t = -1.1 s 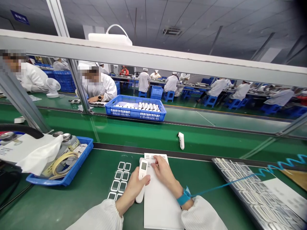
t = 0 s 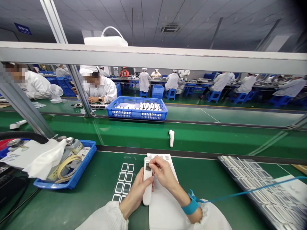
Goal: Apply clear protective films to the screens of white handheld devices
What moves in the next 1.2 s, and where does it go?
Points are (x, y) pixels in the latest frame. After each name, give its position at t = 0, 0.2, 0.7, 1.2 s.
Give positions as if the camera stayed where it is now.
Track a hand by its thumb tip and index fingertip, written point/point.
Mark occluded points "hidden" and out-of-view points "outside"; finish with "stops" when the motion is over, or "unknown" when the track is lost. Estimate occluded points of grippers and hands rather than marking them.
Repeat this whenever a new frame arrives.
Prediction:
right hand: (151, 164)/(151, 168) (151, 163)/(151, 168) (151, 163)/(152, 168) (150, 164)/(148, 163)

